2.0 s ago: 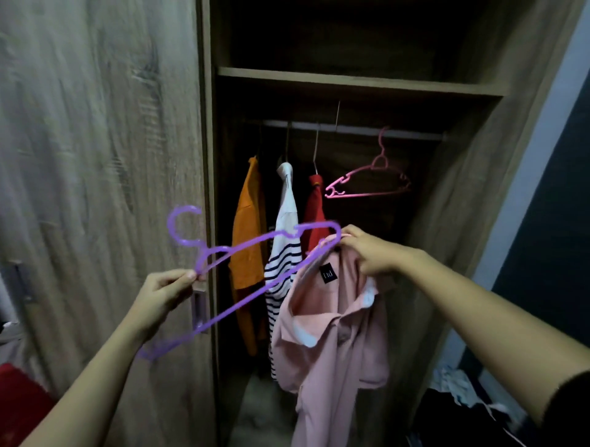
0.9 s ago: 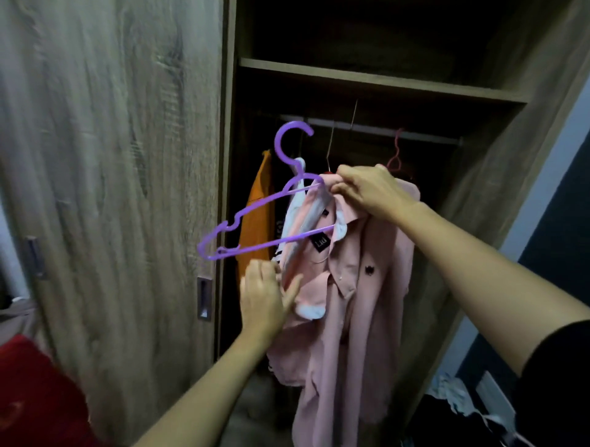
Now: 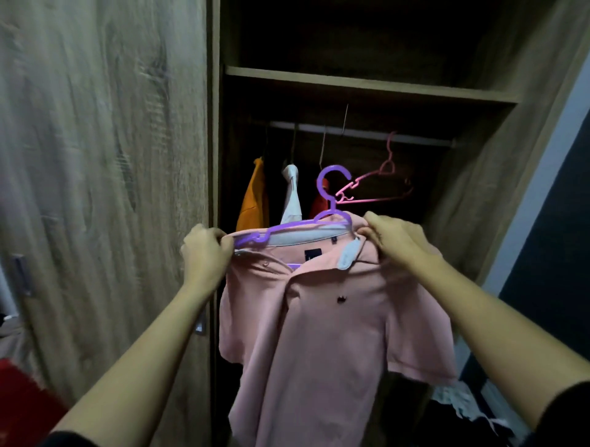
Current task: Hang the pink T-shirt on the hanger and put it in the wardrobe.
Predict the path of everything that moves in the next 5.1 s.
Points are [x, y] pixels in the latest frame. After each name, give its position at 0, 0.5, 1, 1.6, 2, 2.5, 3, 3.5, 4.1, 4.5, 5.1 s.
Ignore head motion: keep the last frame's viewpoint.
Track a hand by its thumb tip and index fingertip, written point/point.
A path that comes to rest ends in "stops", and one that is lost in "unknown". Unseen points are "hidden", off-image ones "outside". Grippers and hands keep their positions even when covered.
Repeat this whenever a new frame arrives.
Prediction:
pink polo shirt: [323, 336] [285, 319] [285, 318] [301, 331] [316, 340] [335, 327] [324, 317] [314, 322] [275, 305] [279, 312] [259, 307]
purple plastic hanger: [330, 230] [314, 204] [297, 206] [313, 214] [316, 225] [345, 217] [348, 214] [333, 220] [278, 198] [298, 200] [267, 194]
left hand: [228, 233]/[226, 237] [269, 217]/[250, 191] [247, 211]/[246, 195] [269, 220]/[269, 207] [283, 242]/[275, 226] [332, 321]/[339, 307] [318, 245]/[310, 223] [295, 206]/[287, 204] [243, 204]/[239, 204] [256, 191]/[246, 197] [217, 206]/[199, 206]
right hand: [357, 229]/[369, 228] [345, 210]/[352, 214] [331, 211]/[328, 197] [302, 199]/[314, 189] [308, 205]/[322, 210] [339, 206]/[344, 206] [338, 200]/[337, 200] [328, 205]/[325, 200] [376, 215]/[381, 225] [342, 210]/[355, 225] [382, 226]/[382, 232]

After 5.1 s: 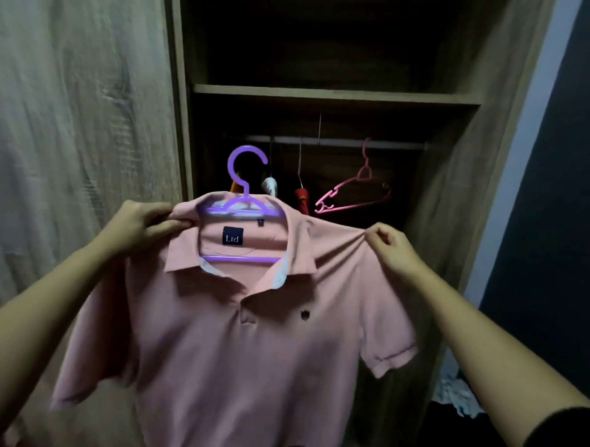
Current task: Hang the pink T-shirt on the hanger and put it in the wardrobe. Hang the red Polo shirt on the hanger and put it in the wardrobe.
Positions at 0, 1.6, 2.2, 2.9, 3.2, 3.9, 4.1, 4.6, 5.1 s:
pink polo shirt: [244, 332] [292, 314] [315, 279] [332, 252] [355, 250] [367, 253] [359, 251] [350, 250] [351, 250]
purple plastic hanger: [244, 212] [304, 225] [321, 179] [334, 143] [339, 139] [343, 155] stops
pink plastic hanger: [357, 189] [357, 189] [364, 186] [378, 181] [379, 179] [376, 178] [379, 189] stops
left hand: [192, 228]/[173, 230] [263, 256]/[270, 254] unknown
right hand: [365, 235]/[364, 241] [347, 226]/[341, 229] [329, 195]/[346, 193] [382, 194]/[386, 181] [384, 199]/[390, 180] [369, 192]/[373, 190] [366, 211]/[371, 196] [360, 223]/[366, 204] [340, 247]/[350, 231]

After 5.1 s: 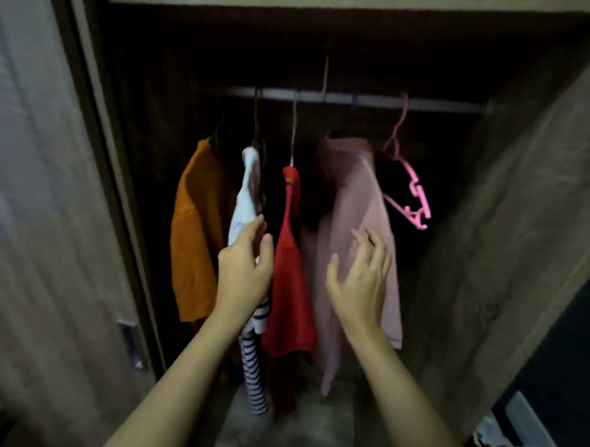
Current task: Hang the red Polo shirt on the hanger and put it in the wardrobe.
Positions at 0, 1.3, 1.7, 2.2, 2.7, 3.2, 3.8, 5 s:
pink plastic hanger: [404, 177] [404, 177] [404, 177] [404, 177] [404, 177] [404, 177] [404, 177] [408, 163]
red polo shirt with deer logo: hidden outside outside outside outside outside [277, 443] [413, 338]
left hand: [263, 239]/[256, 219] outside outside outside outside outside [201, 208]/[206, 252] [416, 155]/[422, 155]
right hand: [333, 258]/[351, 235] outside outside outside outside [28, 372]/outside [361, 277]/[326, 256] [452, 284]/[418, 262]

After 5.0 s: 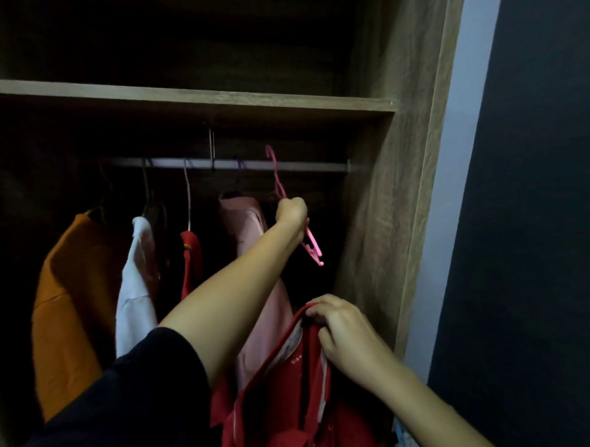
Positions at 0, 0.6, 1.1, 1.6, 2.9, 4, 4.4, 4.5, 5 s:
pink plastic hanger: [293, 217] [187, 323] outside outside outside outside outside outside outside
red polo shirt with deer logo: [300, 392] outside outside outside outside outside outside outside outside
left hand: [295, 211]/[302, 209] [160, 309]/[156, 322] outside outside outside outside outside outside outside
right hand: [327, 327]/[301, 310] [285, 367]/[255, 345] [211, 411]/[182, 372] outside outside outside outside outside outside

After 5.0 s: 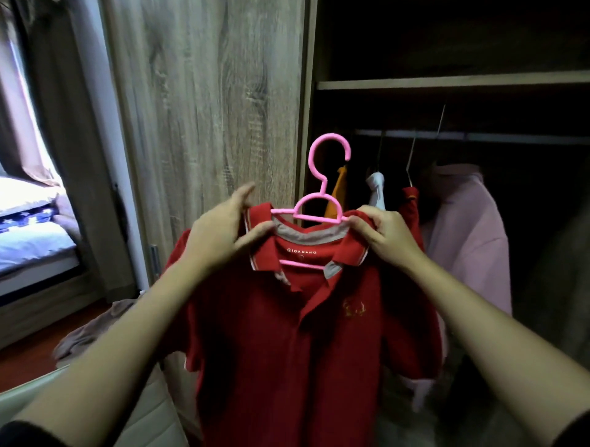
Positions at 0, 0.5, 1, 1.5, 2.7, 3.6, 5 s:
pink plastic hanger: [315, 221] [293, 192] [309, 201] [313, 188] [321, 194] [307, 179] [416, 242]
red polo shirt with deer logo: [295, 332] [286, 316] [292, 318] [296, 309] [310, 306] [301, 301] [334, 334]
left hand: [273, 225]/[250, 204] [253, 194]/[242, 187] [266, 199]/[244, 207] [313, 272]/[292, 260] [269, 200]/[259, 201] [231, 219]/[232, 202] [361, 262]/[343, 262]
right hand: [348, 215]/[346, 221] [344, 208]/[351, 192] [336, 211]/[337, 198] [339, 199]/[339, 191] [356, 196]/[352, 188] [366, 185]/[372, 194] [381, 231]/[367, 244]

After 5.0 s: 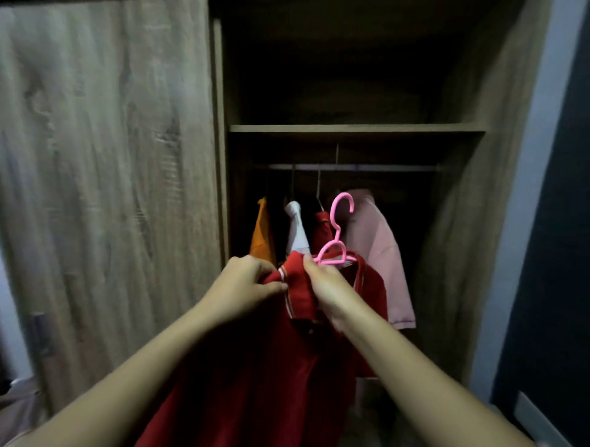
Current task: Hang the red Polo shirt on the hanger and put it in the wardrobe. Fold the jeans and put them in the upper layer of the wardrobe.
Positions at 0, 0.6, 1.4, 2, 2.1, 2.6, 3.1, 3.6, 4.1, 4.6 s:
pink polo shirt: [378, 258] [372, 276] [365, 268] [366, 260] [366, 258] [369, 256] [382, 260] [364, 283] hidden hidden
pink plastic hanger: [332, 260] [414, 259] [414, 224] [399, 176] [396, 179] [391, 192] [393, 190] hidden hidden hidden
red polo shirt with deer logo: [277, 359] [401, 360] [426, 291] [409, 252] [407, 252] [400, 254] [408, 260] [405, 320] hidden hidden
left hand: [291, 286]/[275, 289] [380, 232]/[378, 232] [366, 236]/[356, 205] [364, 231]/[358, 203] [364, 231]/[359, 203] [370, 233]/[363, 203] [381, 232]/[368, 215] [259, 401]/[244, 385] outside unknown
right hand: [304, 254]/[293, 268] [408, 269]/[398, 282] [410, 229]/[405, 239] [401, 184]/[406, 184] [396, 187]/[402, 186] [402, 205]/[409, 208] [411, 218]/[416, 213] [291, 368]/[289, 355] outside outside

